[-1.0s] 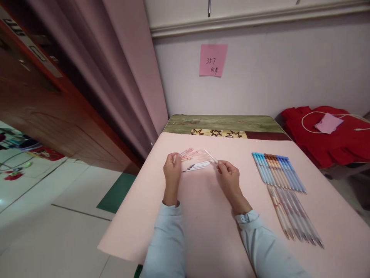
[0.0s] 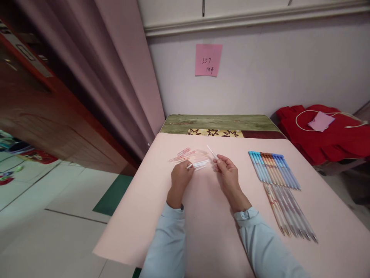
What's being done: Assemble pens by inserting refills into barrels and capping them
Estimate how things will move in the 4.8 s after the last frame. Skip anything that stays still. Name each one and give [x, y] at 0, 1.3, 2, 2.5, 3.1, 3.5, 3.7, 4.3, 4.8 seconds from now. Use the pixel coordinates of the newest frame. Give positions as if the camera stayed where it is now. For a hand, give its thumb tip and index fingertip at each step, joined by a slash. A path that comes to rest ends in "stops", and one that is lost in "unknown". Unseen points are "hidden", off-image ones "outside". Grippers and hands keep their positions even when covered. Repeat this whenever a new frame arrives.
pink patterned pen barrel: [188, 166] [181, 162] [191, 158] [193, 159] [191, 159] [193, 159] stops
white refill with translucent tip: [213, 154] [199, 167] [203, 163] [206, 164] [205, 164] [207, 164] stops
left hand: [192, 167]/[192, 169] [180, 156]/[181, 156] [191, 155]/[191, 156] [194, 156]/[193, 159] [191, 155]/[189, 157] [192, 155]/[190, 158] [192, 155]/[191, 157] [196, 156]/[194, 159] [196, 156]/[195, 158]
right hand: [217, 160]/[218, 157] [205, 170]/[205, 171] [209, 165]/[210, 165] [210, 163]/[210, 166] [206, 167]/[209, 163] [211, 163]/[209, 168] [209, 165]/[210, 167] [212, 163]/[209, 172] [211, 163]/[209, 172]

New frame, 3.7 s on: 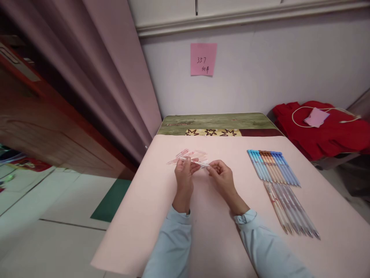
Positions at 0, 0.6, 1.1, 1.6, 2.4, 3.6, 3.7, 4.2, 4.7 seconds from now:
pink patterned pen barrel: [192, 161] [195, 161] [195, 161] [189, 156] [270, 195] [266, 202] stops
pink patterned pen barrel: hidden hidden hidden hidden hidden [179, 157] [179, 157] [163, 150] [168, 150]
left hand: [191, 157]/[190, 159] [195, 157]/[193, 160] [195, 158]/[194, 160] [191, 152]/[188, 152] [275, 184]/[270, 192] [181, 163]/[182, 162] [182, 164]/[182, 163] [163, 152]/[164, 153] [169, 149]/[169, 148]
right hand: [208, 167]/[210, 168] [212, 164]/[209, 173] [211, 164]/[208, 173] [203, 166]/[203, 167] [202, 169]/[201, 168] [209, 167]/[210, 169] [209, 167]/[210, 169] [206, 162]/[206, 163] [196, 171]/[197, 171]

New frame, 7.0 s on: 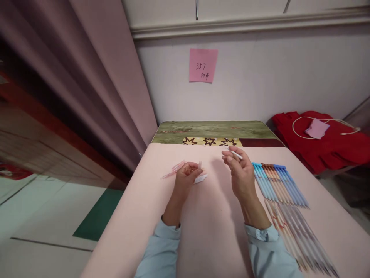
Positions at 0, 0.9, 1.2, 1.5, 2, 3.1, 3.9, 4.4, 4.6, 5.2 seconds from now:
pink patterned pen barrel: [188, 168] hidden hidden hidden hidden [183, 163] [183, 163] [188, 163] stops
white pen refill: [234, 154] [216, 163] [212, 165] [207, 166] [197, 158] [204, 162] [199, 167] [201, 166] [202, 166] hidden
translucent pen tip cap: [199, 166] [201, 170] [203, 171] [205, 173] [201, 171] [215, 167] [208, 169] [207, 167] stops
left hand: [203, 169]/[199, 170] [204, 172]/[201, 171] [206, 173]/[203, 172] [206, 170]/[203, 170] [201, 165]/[200, 166] [184, 163]/[184, 162] [184, 160]/[184, 161] [187, 160]/[188, 162] stops
right hand: [229, 156]/[229, 151] [220, 158]/[215, 160] [215, 161]/[210, 166] [210, 163]/[205, 164] [198, 171]/[203, 168] [211, 167]/[210, 166] [206, 171]/[205, 169] [205, 170]/[207, 167] [205, 168]/[207, 170] [206, 166]/[207, 175]

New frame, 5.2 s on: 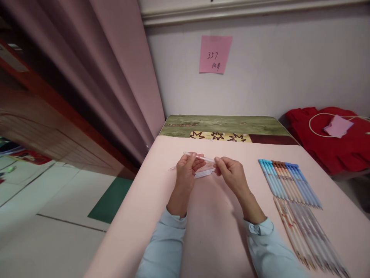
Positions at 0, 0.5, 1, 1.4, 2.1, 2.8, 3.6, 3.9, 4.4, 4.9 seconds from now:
pink patterned pen barrel: [197, 156] [196, 156] [197, 156] [197, 156] [180, 156] [273, 236] [285, 219] [286, 221] [284, 225] [282, 229]
translucent pen tip cap: [213, 161] [213, 161] [212, 162] [211, 161] [193, 166] [279, 257] hidden hidden hidden hidden
left hand: [196, 152]/[195, 155] [196, 152]/[195, 155] [197, 152]/[195, 155] [197, 152]/[196, 155] [183, 148]/[183, 147] [276, 217]/[275, 223] [296, 229]/[280, 208] [295, 225]/[282, 203] [216, 183]/[213, 177] [173, 157]/[173, 156]
right hand: [215, 160]/[215, 168] [211, 162]/[212, 164] [211, 163]/[214, 166] [210, 163]/[213, 167] [214, 163]/[210, 164] [348, 268]/[335, 266] [343, 247]/[334, 241] [337, 242]/[334, 236] [274, 222]/[267, 210] [227, 162]/[225, 161]

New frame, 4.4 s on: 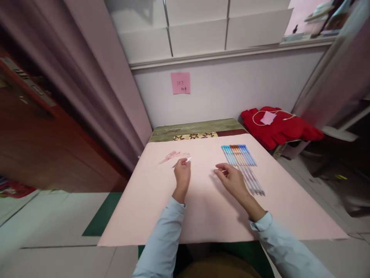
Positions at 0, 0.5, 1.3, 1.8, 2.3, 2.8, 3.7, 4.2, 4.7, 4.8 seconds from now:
pink patterned pen barrel: hidden hidden [165, 159] [161, 156] [162, 154] [158, 155] [169, 154] [168, 151] [175, 152] [175, 153]
white pen refill: hidden hidden [177, 165] [178, 166] [179, 166] [191, 143] [188, 148] [191, 147] [188, 145] [188, 145]
translucent pen tip cap: hidden hidden hidden hidden hidden hidden [177, 153] [177, 147] [173, 143] [172, 145]
left hand: [189, 163]/[187, 160] [159, 153]/[159, 153] [166, 163]/[166, 162] [165, 154]/[164, 155] [163, 152]/[161, 151] [164, 153]/[162, 153] [177, 155]/[180, 153] [176, 150]/[175, 149] [176, 146]/[176, 145] [176, 146]/[175, 146]
right hand: [216, 170]/[216, 168] [196, 148]/[196, 150] [183, 164]/[183, 164] [184, 164]/[184, 163] [185, 165]/[186, 165] [193, 148]/[194, 149] [193, 150]/[193, 152] [194, 146]/[196, 146] stops

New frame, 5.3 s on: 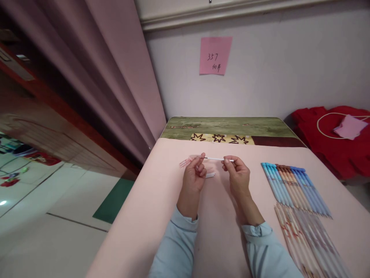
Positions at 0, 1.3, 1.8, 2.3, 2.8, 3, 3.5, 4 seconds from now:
pink patterned pen barrel: hidden hidden hidden hidden [171, 158] [182, 161] [188, 159] [192, 160]
white pen refill: [218, 159] [217, 159] [217, 161] [221, 159] [232, 160] [222, 162] [201, 169] [207, 167]
translucent pen tip cap: [197, 158] [198, 157] [207, 158] [209, 157] [219, 160] [218, 171] [207, 177] [212, 174]
left hand: [201, 157]/[199, 158] [203, 157]/[201, 157] [217, 159]/[211, 163] [219, 160]/[214, 165] [180, 151]/[176, 155] [180, 153]/[183, 156] [186, 154]/[189, 151] [189, 155]/[192, 157]
right hand: [226, 160]/[225, 159] [221, 162]/[221, 159] [218, 162]/[219, 159] [217, 162]/[216, 157] [229, 159]/[229, 160] [220, 163]/[217, 163] [204, 175]/[205, 177] [208, 170]/[208, 171]

